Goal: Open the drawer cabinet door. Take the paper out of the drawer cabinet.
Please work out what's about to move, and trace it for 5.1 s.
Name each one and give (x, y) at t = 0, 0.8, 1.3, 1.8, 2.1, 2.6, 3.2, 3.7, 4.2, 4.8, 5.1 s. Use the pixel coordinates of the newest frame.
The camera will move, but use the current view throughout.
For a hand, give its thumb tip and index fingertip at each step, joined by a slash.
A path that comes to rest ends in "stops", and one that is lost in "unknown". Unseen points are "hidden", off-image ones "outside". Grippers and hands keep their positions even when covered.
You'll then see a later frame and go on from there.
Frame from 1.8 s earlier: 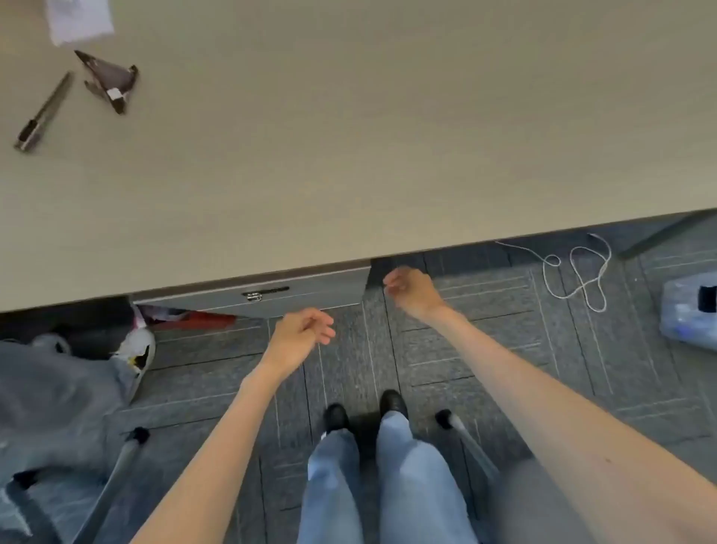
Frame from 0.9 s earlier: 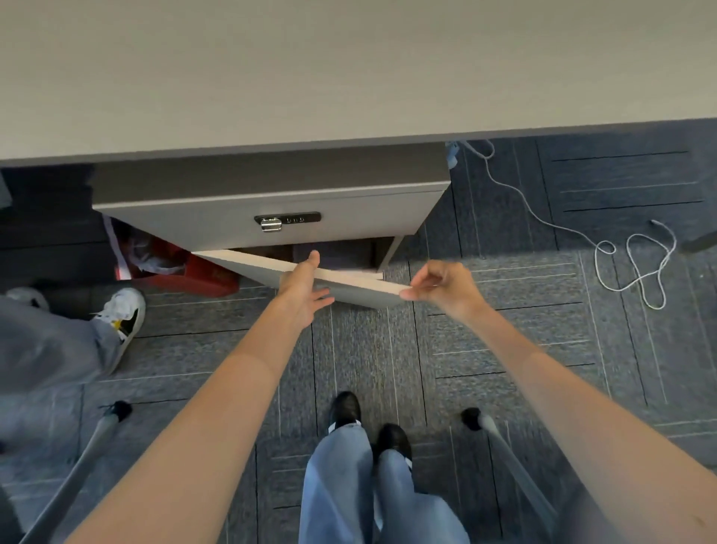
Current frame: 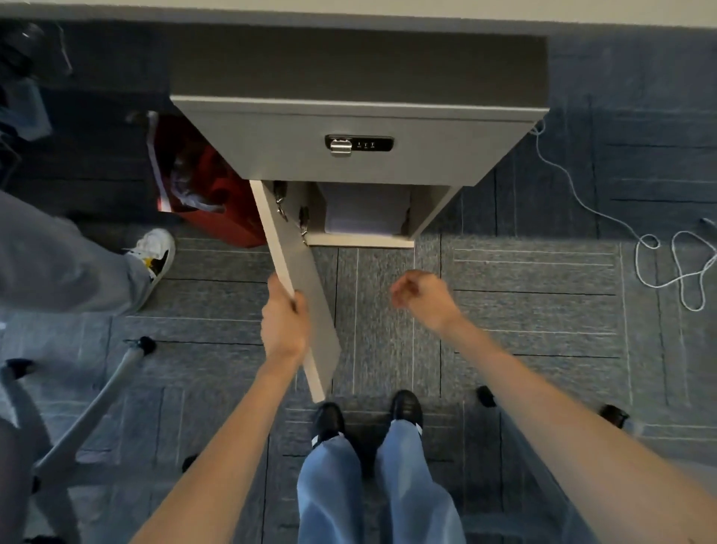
light wooden cabinet door: (301, 286) (265, 271) (219, 240) stops
stack of white paper: (365, 206) (365, 206) (365, 206) (365, 206) (363, 205) (364, 203) (364, 206) (359, 203) (357, 213) (363, 255) (366, 309)
left hand: (293, 291)/(284, 281) (268, 329)/(273, 284) (337, 240)/(343, 231) (343, 217)/(344, 211) (341, 211)/(319, 200) (338, 197)/(326, 191) (347, 201)/(347, 206) (331, 208)/(326, 199) (327, 223)/(320, 216) (323, 271)/(320, 257) (319, 320)/(300, 306)
right hand: (409, 298)/(393, 299) (370, 312)/(355, 319) (382, 255)/(373, 260) (391, 218)/(391, 212) (387, 215)/(390, 200) (386, 217)/(389, 202) (385, 219)/(388, 204) (381, 213)/(401, 201) (375, 221)/(380, 218) (390, 267)/(400, 254) (407, 321)/(420, 300)

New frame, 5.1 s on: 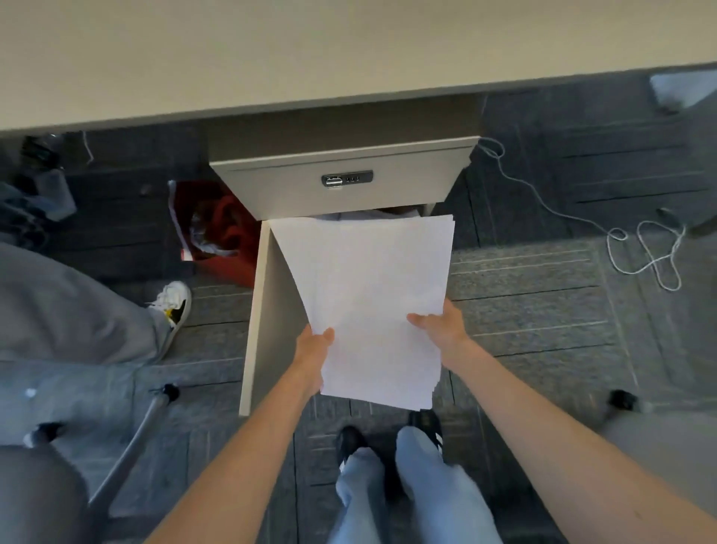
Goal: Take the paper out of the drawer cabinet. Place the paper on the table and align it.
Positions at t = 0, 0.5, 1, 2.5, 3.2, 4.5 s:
stack of white paper: (372, 305) (412, 328) (511, 114) outside outside outside
left hand: (332, 330)/(314, 323) (337, 382)/(325, 357) (418, 217)/(395, 194) outside outside outside
right hand: (409, 318)/(418, 300) (479, 387)/(492, 348) (662, 221)/(669, 175) outside outside outside

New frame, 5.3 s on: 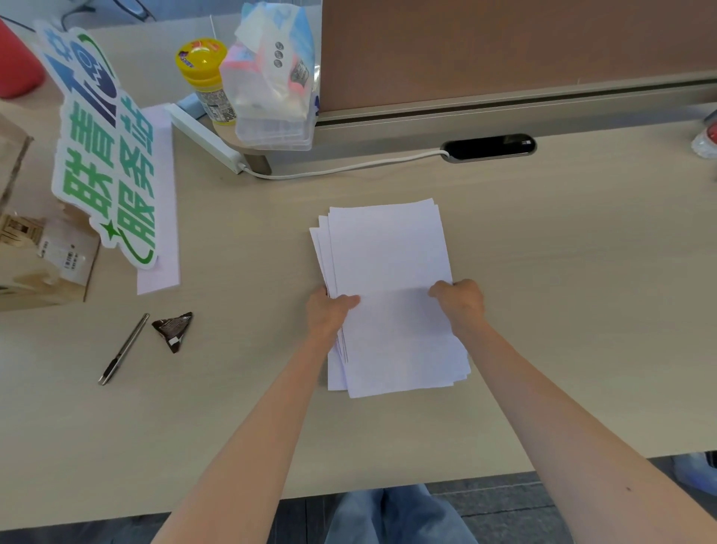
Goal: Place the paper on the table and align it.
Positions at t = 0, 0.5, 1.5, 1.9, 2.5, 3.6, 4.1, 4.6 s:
stack of white paper: (393, 297) (393, 254) (413, 263) (416, 265) (419, 274) (426, 256) (427, 257) (427, 265)
left hand: (358, 297)/(342, 292) (344, 277)/(343, 261) (366, 266)/(385, 209) (383, 268)/(375, 233) (334, 213)/(369, 225) (382, 250)/(383, 233) (385, 251)/(379, 227) (387, 266)/(379, 236)
right hand: (435, 290)/(441, 296) (438, 270)/(438, 260) (463, 255)/(455, 220) (462, 257)/(458, 218) (457, 273)/(458, 238) (466, 243)/(466, 215) (493, 220)/(478, 222) (534, 198)/(509, 192)

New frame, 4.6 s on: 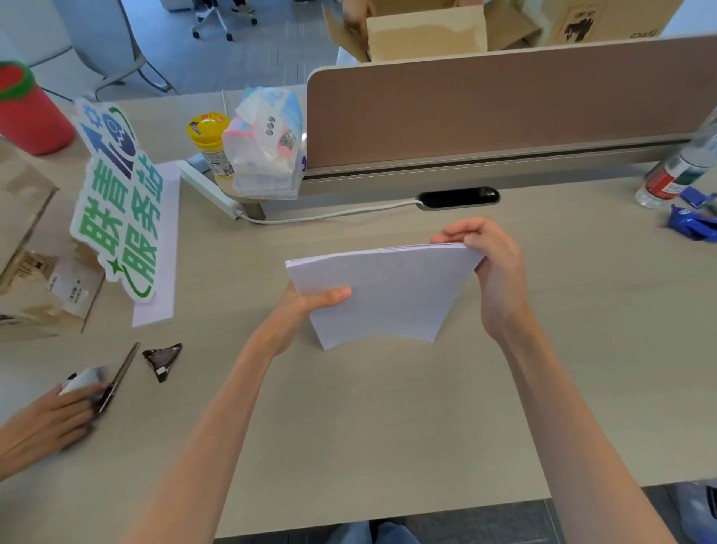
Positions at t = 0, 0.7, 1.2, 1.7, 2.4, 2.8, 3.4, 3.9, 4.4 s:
stack of white paper: (383, 294) (368, 286) (343, 316) (338, 309) stops
left hand: (351, 295)/(348, 271) (334, 266)/(341, 266) (314, 274)/(315, 274) (288, 259)/(285, 267) (281, 293)/(277, 292) (271, 335)/(277, 326) (282, 323)/(284, 310) (316, 299)/(313, 274) (316, 298)/(312, 274)
right hand: (465, 238)/(447, 233) (397, 256)/(394, 235) (359, 272)/(361, 273) (374, 260)/(376, 266) (380, 287)/(384, 285) (388, 324)/(388, 320) (379, 320)/(384, 308) (347, 297)/(351, 272) (346, 296)/(351, 271)

